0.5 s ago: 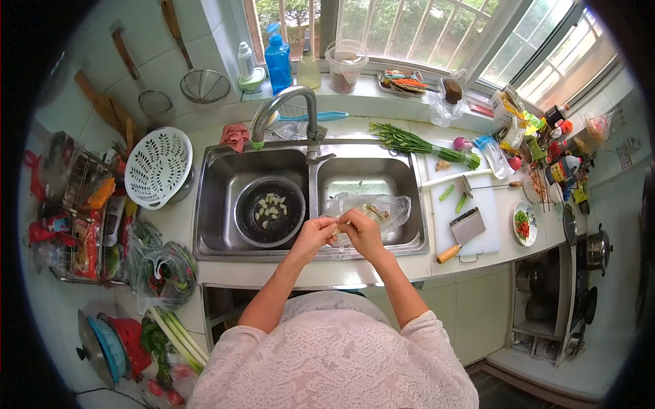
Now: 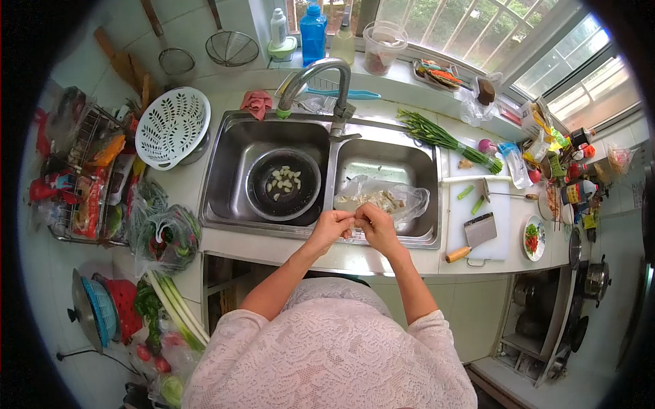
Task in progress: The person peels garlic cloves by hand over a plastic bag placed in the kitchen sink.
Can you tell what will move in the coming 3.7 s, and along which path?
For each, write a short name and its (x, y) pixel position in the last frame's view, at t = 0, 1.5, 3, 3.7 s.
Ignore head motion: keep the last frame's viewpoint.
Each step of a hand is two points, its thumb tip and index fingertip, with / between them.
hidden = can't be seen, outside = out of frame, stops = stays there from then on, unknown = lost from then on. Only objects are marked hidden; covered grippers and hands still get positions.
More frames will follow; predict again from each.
garlic clove: (354, 218) (359, 206) (383, 217) (370, 205)
left hand: (355, 220)/(360, 220) (361, 208)/(362, 207) (383, 212)/(385, 218) (367, 203)/(375, 199)
right hand: (359, 220)/(361, 219) (391, 204)/(391, 205) (392, 216)/(391, 217) (388, 208)/(388, 205)

